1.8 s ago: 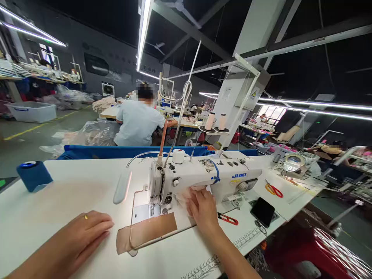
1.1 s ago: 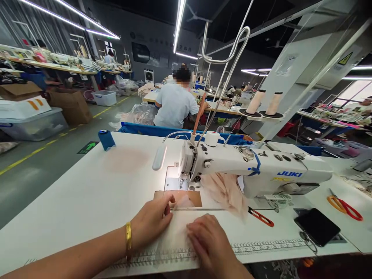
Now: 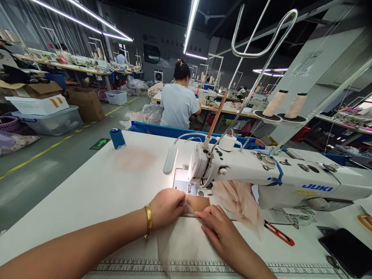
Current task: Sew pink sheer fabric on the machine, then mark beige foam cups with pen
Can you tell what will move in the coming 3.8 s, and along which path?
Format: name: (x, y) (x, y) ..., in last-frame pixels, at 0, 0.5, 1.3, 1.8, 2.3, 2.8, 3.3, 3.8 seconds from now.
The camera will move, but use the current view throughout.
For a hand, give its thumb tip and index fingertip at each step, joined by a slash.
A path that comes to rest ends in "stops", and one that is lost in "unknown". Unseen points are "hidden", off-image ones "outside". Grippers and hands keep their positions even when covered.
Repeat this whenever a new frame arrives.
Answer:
pink sheer fabric piece: (183, 236) (186, 229) (185, 228) (185, 228) (186, 228) (186, 228) (186, 236) (188, 232)
left hand: (186, 210)/(180, 208) (188, 203)/(182, 210) (193, 206)/(189, 204) (193, 203)/(189, 205) (192, 202)/(196, 203) (193, 203)/(188, 204) (194, 216)/(187, 218) (185, 202)/(183, 205)
right hand: (207, 224)/(195, 216) (190, 200)/(190, 204) (193, 202)/(191, 209) (194, 201)/(192, 209) (194, 201)/(191, 205) (196, 201)/(193, 207) (196, 212)/(196, 216) (192, 198)/(191, 199)

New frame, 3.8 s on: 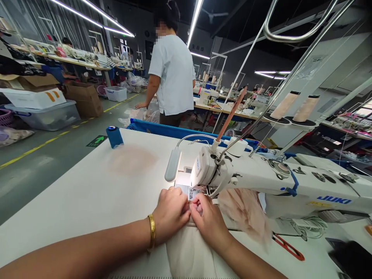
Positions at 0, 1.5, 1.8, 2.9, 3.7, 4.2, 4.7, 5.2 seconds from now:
pink sheer fabric piece: (189, 243) (191, 232) (192, 226) (191, 229) (190, 211) (194, 199) (193, 201) (192, 217)
left hand: (186, 209)/(184, 212) (184, 249)/(188, 224) (181, 215)/(183, 223) (185, 220)/(182, 230) (187, 205)/(188, 211) (185, 203)/(185, 209) (186, 203)/(188, 207) (186, 218)/(185, 229)
right hand: (194, 205)/(193, 206) (196, 228)/(191, 210) (198, 227)/(198, 232) (197, 230)/(197, 233) (194, 223)/(191, 209) (203, 200)/(196, 205) (203, 202)/(195, 202) (192, 231)/(193, 226)

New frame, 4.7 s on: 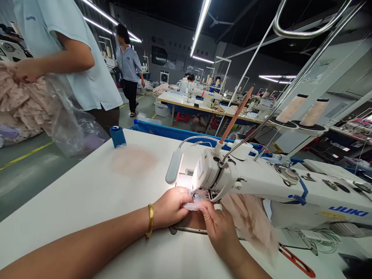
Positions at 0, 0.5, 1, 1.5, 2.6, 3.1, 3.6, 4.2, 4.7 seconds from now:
pink sheer fabric piece: (194, 205) (192, 222) (192, 213) (191, 212) (192, 200) (192, 215) stops
left hand: (187, 207)/(189, 211) (186, 223)/(185, 234) (187, 215)/(185, 220) (182, 217)/(180, 224) (185, 202)/(185, 201) (187, 236)/(183, 226) (190, 223)/(185, 227) (187, 214)/(184, 218) (189, 223)/(187, 227)
right hand: (205, 206)/(196, 206) (192, 237)/(193, 231) (196, 224)/(190, 216) (196, 225)/(191, 221) (197, 216)/(192, 203) (199, 223)/(189, 217) (204, 225)/(191, 220) (206, 219)/(192, 209) (203, 224)/(192, 221)

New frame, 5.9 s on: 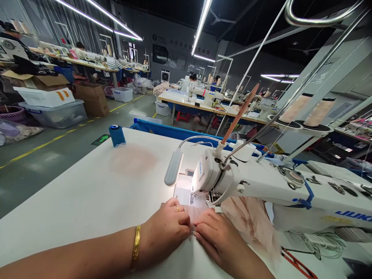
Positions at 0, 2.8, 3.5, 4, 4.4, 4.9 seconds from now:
pink sheer fabric piece: (193, 219) hidden (169, 246) (173, 247) (177, 247) (182, 247)

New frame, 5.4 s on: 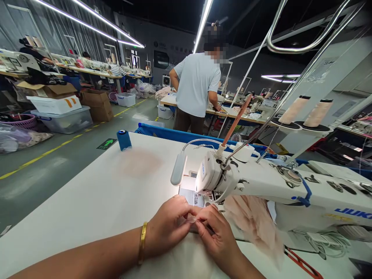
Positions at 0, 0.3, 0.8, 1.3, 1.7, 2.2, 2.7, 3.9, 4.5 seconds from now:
pink sheer fabric piece: (189, 244) (188, 245) (188, 246) (187, 247) (188, 246) (190, 244) (190, 248) (195, 230) (199, 230)
left hand: (189, 219)/(197, 220) (188, 220)/(191, 222) (190, 222)/(190, 224) (188, 222)/(189, 224) (189, 219)/(192, 222) (189, 214)/(191, 222) (192, 221)/(193, 229) (192, 215)/(192, 221) (191, 213)/(195, 216)
right hand: (200, 220)/(197, 227) (200, 221)/(197, 228) (200, 222)/(197, 228) (200, 223)/(197, 230) (200, 223)/(197, 229) (202, 224)/(197, 228) (204, 231)/(200, 234) (205, 216)/(193, 212) (208, 212)/(196, 204)

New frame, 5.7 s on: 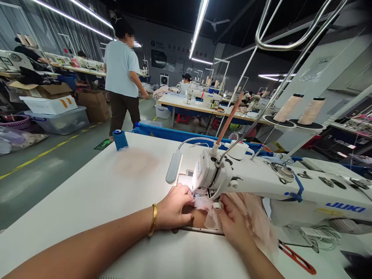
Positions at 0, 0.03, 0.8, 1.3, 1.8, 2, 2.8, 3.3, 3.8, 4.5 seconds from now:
pink sheer fabric piece: (203, 208) (204, 208) (203, 208) (195, 219) (194, 222) (192, 221) (192, 222) (192, 218) stops
left hand: (190, 216)/(190, 211) (191, 216)/(190, 210) (190, 205)/(188, 209) (190, 215)/(190, 219) (188, 216)/(189, 220) (188, 212)/(189, 216) (186, 211)/(185, 219) (186, 204)/(186, 211) (186, 201)/(186, 207) (185, 201)/(188, 198)
right hand: (215, 201)/(212, 203) (215, 200)/(212, 202) (210, 203)/(203, 197) (194, 243)/(195, 230) (194, 236)/(196, 231) (196, 229)/(193, 223) (197, 223)/(192, 215) (198, 218)/(193, 210) (198, 217)/(193, 205) (200, 217)/(194, 204)

